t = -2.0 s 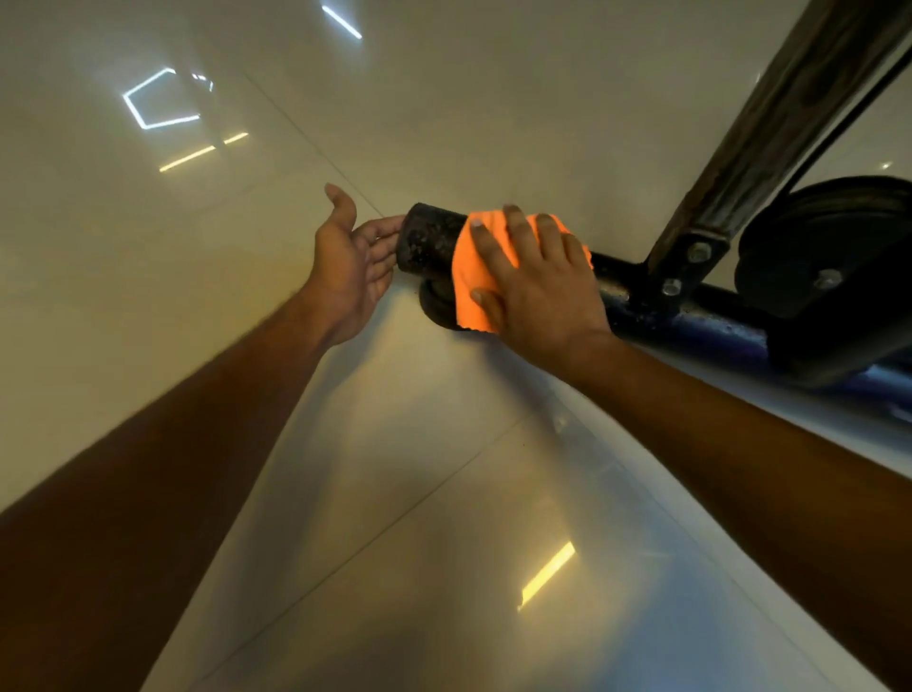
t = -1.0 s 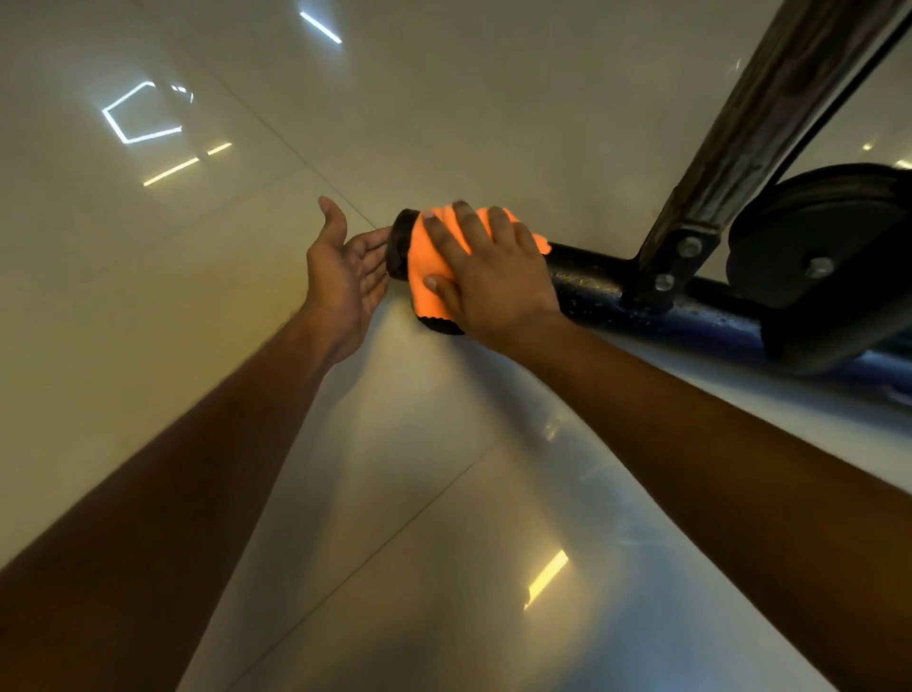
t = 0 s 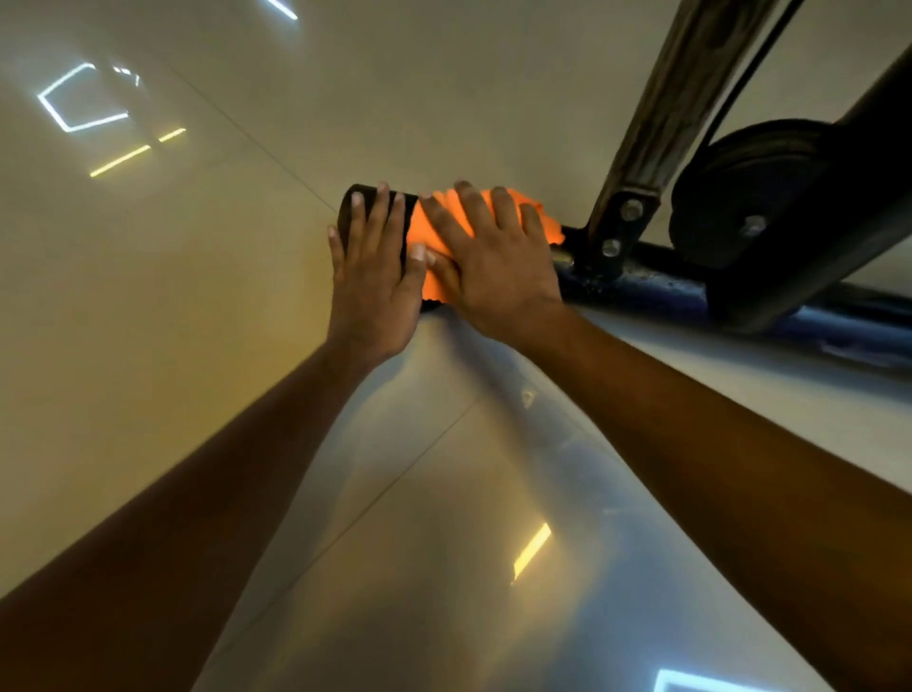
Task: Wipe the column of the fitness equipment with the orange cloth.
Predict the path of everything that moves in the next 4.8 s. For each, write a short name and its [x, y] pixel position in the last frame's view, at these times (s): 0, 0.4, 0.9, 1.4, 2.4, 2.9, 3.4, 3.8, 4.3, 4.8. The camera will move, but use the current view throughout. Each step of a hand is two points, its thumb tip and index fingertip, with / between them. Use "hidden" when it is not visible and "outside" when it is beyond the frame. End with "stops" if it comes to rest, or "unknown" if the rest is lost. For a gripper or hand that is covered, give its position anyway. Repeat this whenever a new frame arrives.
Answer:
orange cloth: [475, 240] [510, 247] [566, 344] outside [866, 333] [898, 350] outside [908, 341] outside outside
left hand: [413, 244]/[393, 197] [434, 242]/[426, 200] [494, 293]/[491, 244] [858, 369]/[890, 291] [786, 330]/[870, 272] [794, 321]/[874, 275] [812, 304]/[904, 259] [808, 345]/[887, 281] [874, 413]/[895, 337] outside
right hand: [429, 246]/[438, 193] [470, 265]/[471, 201] [551, 333]/[537, 316] outside [806, 331]/[843, 278] [849, 372]/[891, 302] [870, 389]/outside [845, 361]/[891, 294] outside outside

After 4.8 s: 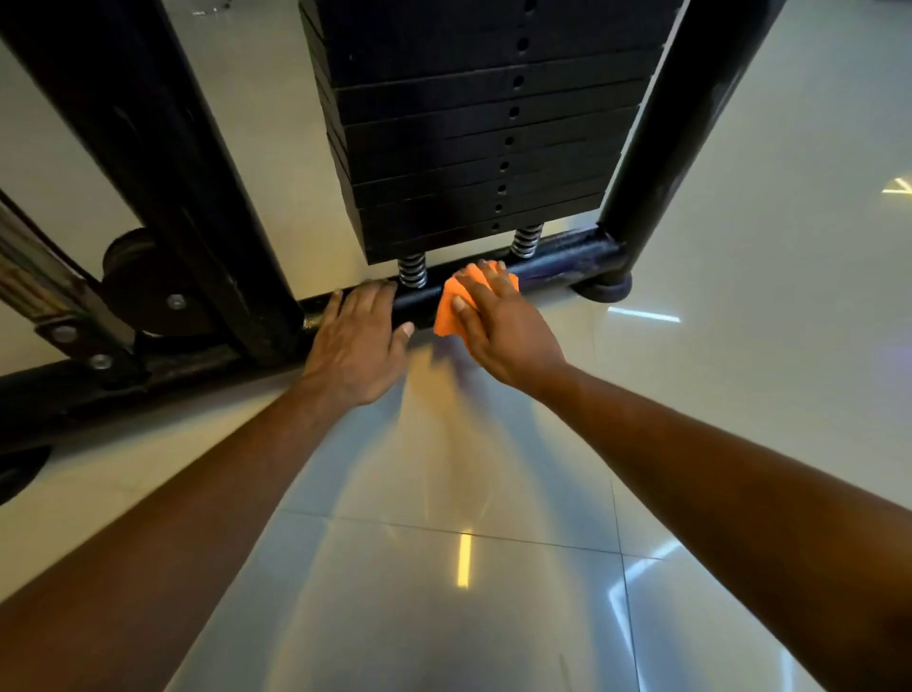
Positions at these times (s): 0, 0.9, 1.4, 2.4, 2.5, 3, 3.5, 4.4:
orange cloth: [475, 297] [487, 288] [458, 292] [553, 287] [567, 269] [582, 261] [572, 259] [567, 265]
left hand: [406, 325]/[389, 283] [406, 306]/[385, 281] [399, 301]/[385, 278] [481, 320]/[475, 291] [500, 297]/[488, 265] [516, 275]/[495, 253] [511, 268]/[493, 254] [516, 274]/[497, 253]
right hand: [461, 301]/[460, 272] [467, 297]/[481, 256] [427, 298]/[443, 264] [539, 294]/[539, 269] [550, 275]/[559, 247] [558, 274]/[571, 228] [543, 274]/[558, 236] [540, 283]/[554, 240]

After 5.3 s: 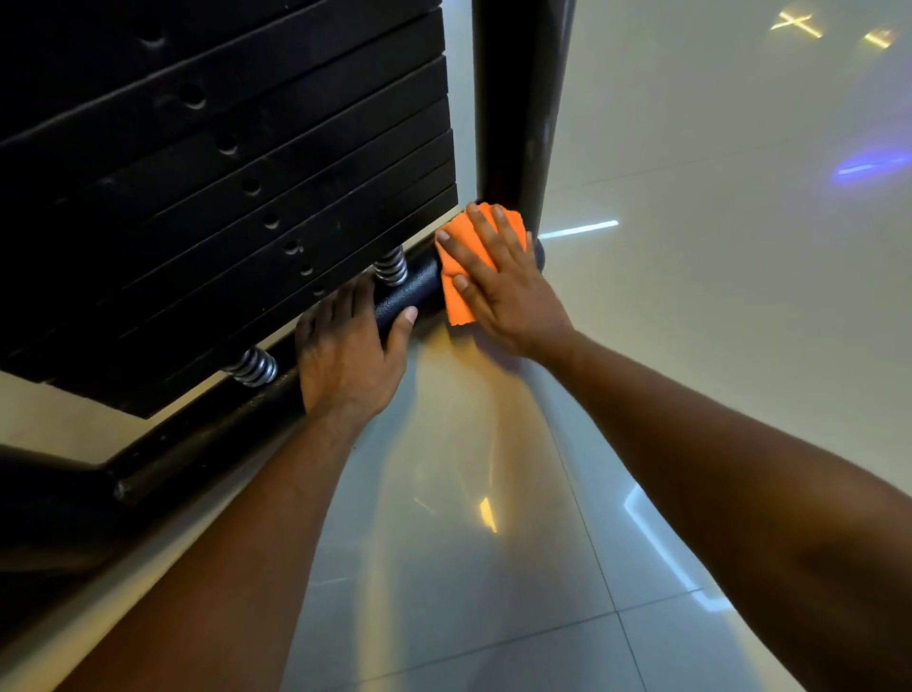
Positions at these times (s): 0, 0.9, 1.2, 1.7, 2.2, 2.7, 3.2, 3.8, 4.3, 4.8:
orange cloth: [480, 258] [520, 384] hidden hidden hidden hidden hidden hidden hidden hidden
left hand: [404, 309]/[362, 283] [374, 452]/[338, 392] unknown
right hand: [460, 274]/[452, 226] [491, 405]/[473, 367] unknown

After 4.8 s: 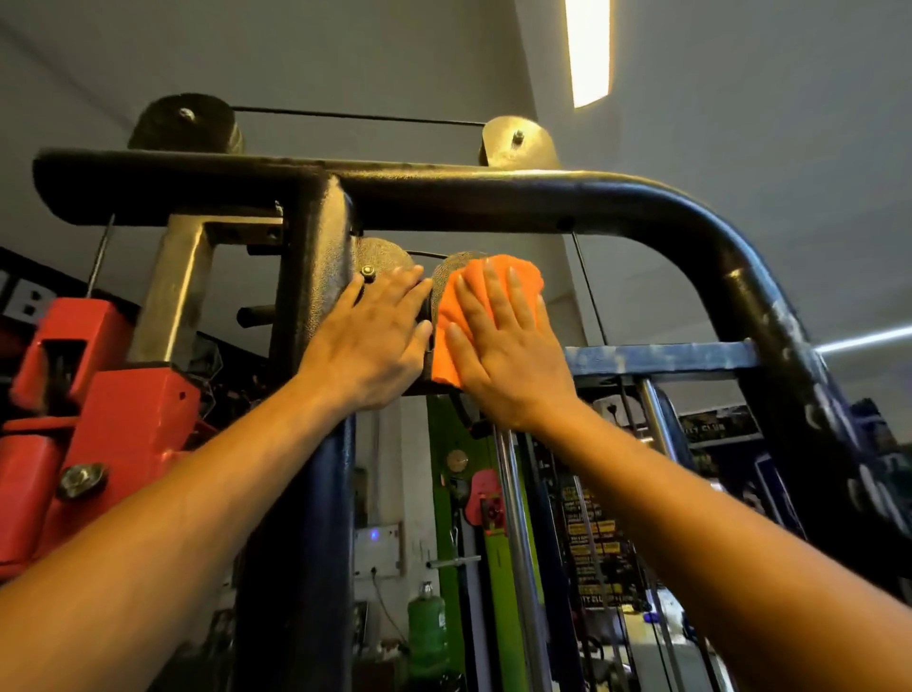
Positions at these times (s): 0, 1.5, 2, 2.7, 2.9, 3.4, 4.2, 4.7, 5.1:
orange cloth: [487, 317] [648, 359] [636, 363] [741, 367] [705, 369] [764, 363] [769, 331] [783, 319] [770, 304]
left hand: [430, 318]/[426, 268] [492, 357]/[498, 306] [553, 368]/[553, 324] [608, 381]/[613, 327] [649, 373]/[637, 327] [689, 364]/[674, 328] [741, 296]/[726, 307] [727, 248]/[738, 288] [728, 248]/[723, 286]
right hand: [456, 328]/[468, 271] [619, 357]/[622, 311] [607, 368]/[608, 318] [721, 371]/[725, 320] [676, 382]/[677, 326] [748, 387]/[730, 340] [762, 327]/[773, 277] [767, 320]/[783, 266] [755, 304]/[767, 254]

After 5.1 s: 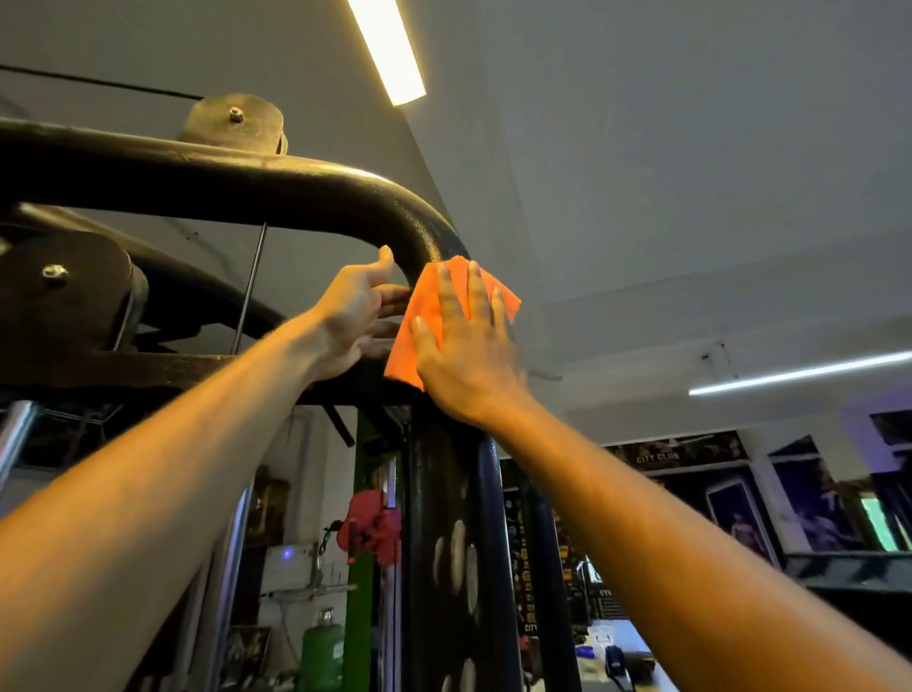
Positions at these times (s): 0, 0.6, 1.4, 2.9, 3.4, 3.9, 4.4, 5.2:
orange cloth: [449, 321] [446, 352] [448, 464] [452, 666] [451, 681] outside outside outside
left hand: [390, 251]/[422, 298] [392, 251]/[425, 300] [398, 337]/[421, 341] [420, 490]/[421, 463] [413, 525]/[423, 496] [415, 560]/[417, 520] [421, 578]/[422, 542] [421, 651]/[421, 607]
right hand: [422, 319]/[451, 262] [424, 345]/[452, 284] [424, 464]/[454, 389] [427, 654]/[466, 556] [405, 678]/[443, 575] outside/[460, 603] outside/[469, 611] outside

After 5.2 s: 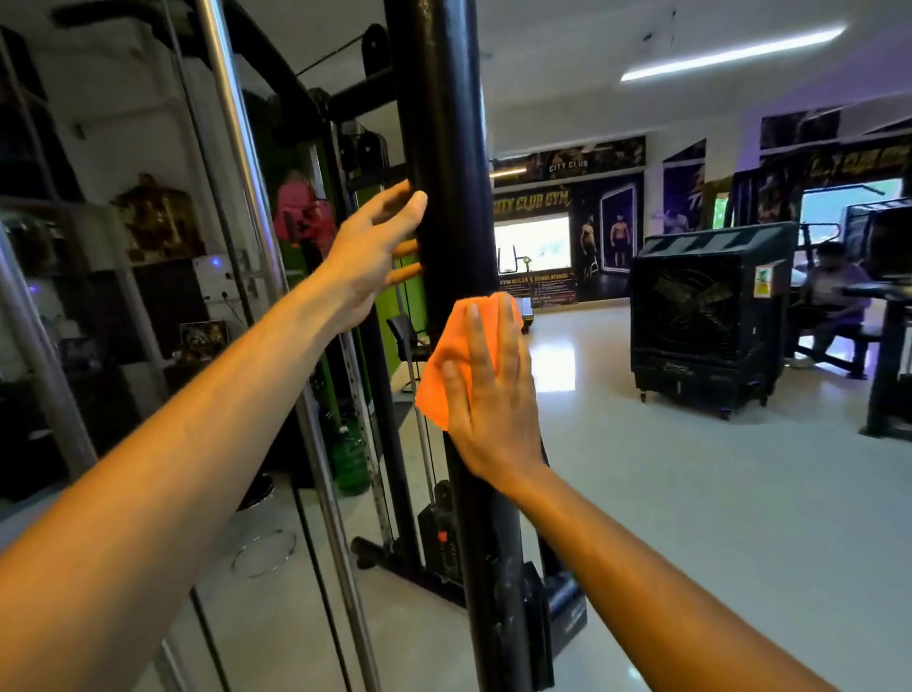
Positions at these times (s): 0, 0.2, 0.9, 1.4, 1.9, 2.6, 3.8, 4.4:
orange cloth: [469, 361] [463, 300] [480, 426] [482, 472] [487, 499] [481, 476] [518, 624] [522, 662]
left hand: [427, 204]/[415, 190] [434, 236]/[423, 222] [440, 295]/[427, 281] [440, 328]/[427, 309] [445, 368]/[436, 347] [453, 417]/[443, 399] [468, 539]/[451, 521] [473, 600]/[461, 576]
right hand: [447, 363]/[480, 304] [447, 296]/[476, 236] [459, 433]/[495, 374] [459, 479]/[497, 422] [462, 511]/[497, 455] [464, 478]/[498, 425] [494, 661]/[516, 601] [488, 686]/[530, 635]

